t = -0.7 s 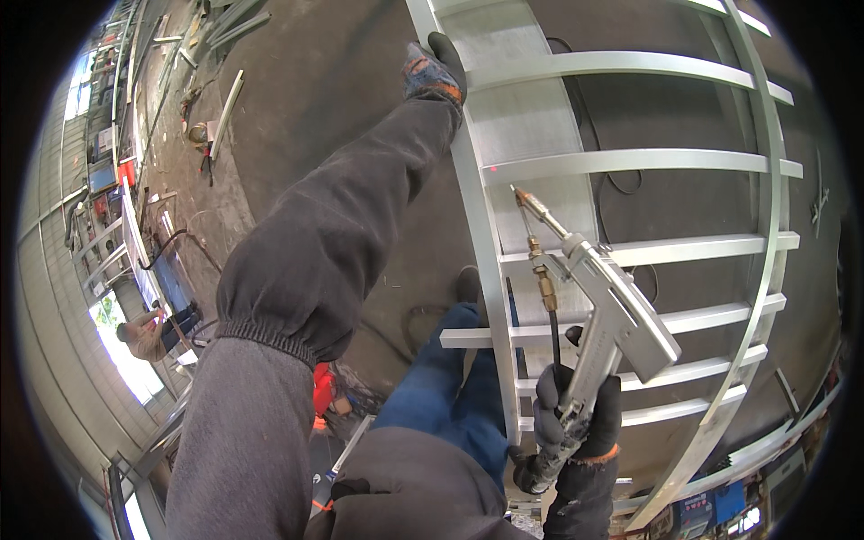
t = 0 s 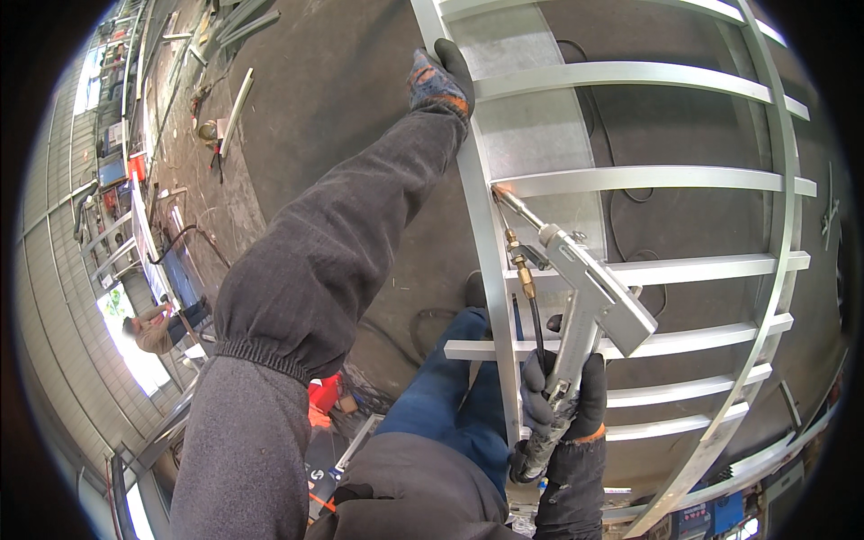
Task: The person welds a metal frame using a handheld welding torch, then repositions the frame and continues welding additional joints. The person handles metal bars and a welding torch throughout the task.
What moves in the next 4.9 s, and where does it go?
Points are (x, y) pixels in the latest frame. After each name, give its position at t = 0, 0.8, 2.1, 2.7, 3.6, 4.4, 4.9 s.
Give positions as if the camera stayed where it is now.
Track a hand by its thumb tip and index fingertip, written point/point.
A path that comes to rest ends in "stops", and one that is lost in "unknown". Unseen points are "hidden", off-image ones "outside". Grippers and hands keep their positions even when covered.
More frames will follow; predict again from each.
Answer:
handheld welding torch: (589, 294) (576, 299) (593, 358) (598, 333) hidden hidden hidden
left hand: (445, 49)/(427, 56) (446, 46)/(429, 57) (481, 65)/(458, 67) (307, 303)/(309, 301) unknown
right hand: (607, 352)/(554, 324) (585, 358)/(536, 382) (549, 363)/(564, 358) (577, 351)/(606, 349) (417, 59)/(418, 75) (219, 46)/(225, 46) (228, 20)/(233, 20)

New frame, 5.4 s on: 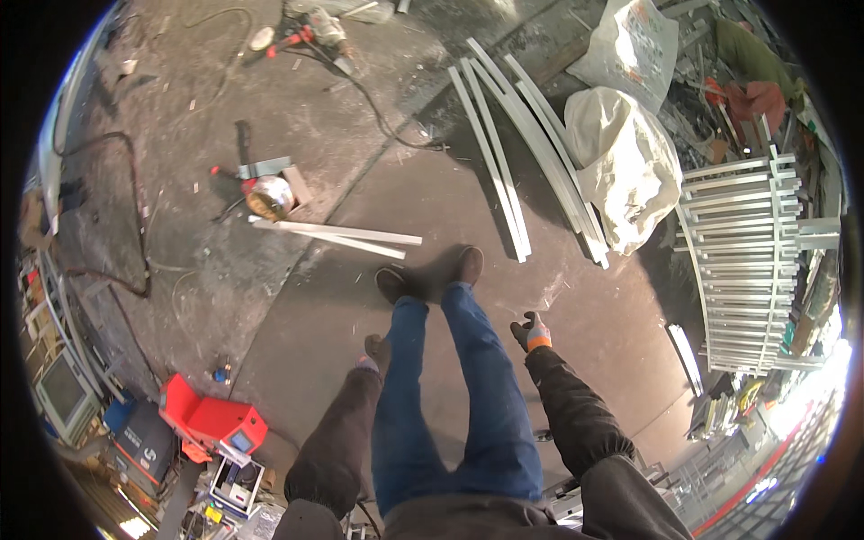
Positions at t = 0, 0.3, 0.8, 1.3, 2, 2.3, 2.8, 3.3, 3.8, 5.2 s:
pair of square metal bars: (493, 159) (493, 159) (486, 179) (530, 379) (618, 314) stops
pair of square metal bars: (337, 236) (337, 236) (338, 248) (385, 303) (504, 261) (538, 269) (660, 304) (675, 374) (676, 353) (680, 460)
left hand: (367, 339)/(369, 341) (376, 258)/(378, 261) (367, 255)/(367, 260) (371, 313)/(365, 317) (456, 288)/(436, 281) (500, 272)/(476, 277) (605, 328)/(617, 294) (644, 393)/(644, 370) (648, 362)/(644, 347) (690, 445)/(696, 434)
right hand: (511, 325)/(528, 313) (511, 265)/(537, 246) (509, 281)/(516, 274) (471, 442)/(477, 447) (515, 411)/(505, 411) (444, 426)/(438, 421) (471, 401)/(466, 387) (525, 430)/(522, 424) (561, 442)/(559, 438) (636, 468)/(630, 462)

